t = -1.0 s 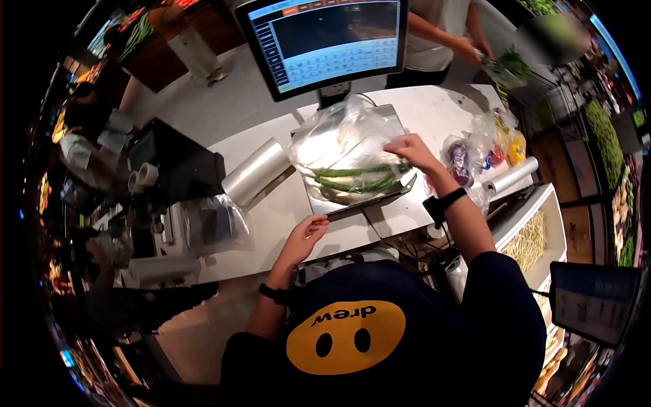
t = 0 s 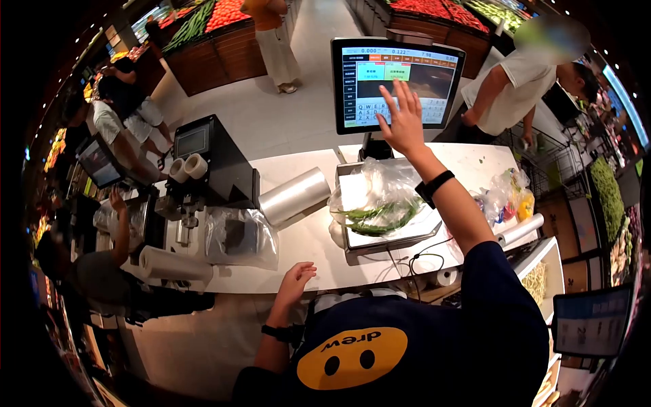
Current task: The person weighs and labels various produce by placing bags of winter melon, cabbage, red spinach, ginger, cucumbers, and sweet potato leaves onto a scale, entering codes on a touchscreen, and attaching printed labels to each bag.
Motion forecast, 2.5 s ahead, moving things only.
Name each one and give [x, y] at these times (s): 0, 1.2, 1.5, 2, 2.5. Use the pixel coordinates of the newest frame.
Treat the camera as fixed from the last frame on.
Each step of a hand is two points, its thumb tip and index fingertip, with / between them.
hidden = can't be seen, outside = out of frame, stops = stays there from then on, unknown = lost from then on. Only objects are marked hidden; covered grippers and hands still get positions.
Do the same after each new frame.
clear plastic bag of green peppers: [378, 206] [392, 205] [376, 203] [383, 197] [389, 217]
left hand: [312, 272]/[313, 265] [359, 203]/[353, 186] [331, 189]/[329, 189] [367, 228]/[376, 211] [361, 252]/[368, 244]
right hand: [379, 114]/[381, 87] [433, 194]/[441, 184] [384, 169]/[394, 157] [377, 169]/[379, 170] [402, 252]/[400, 246]

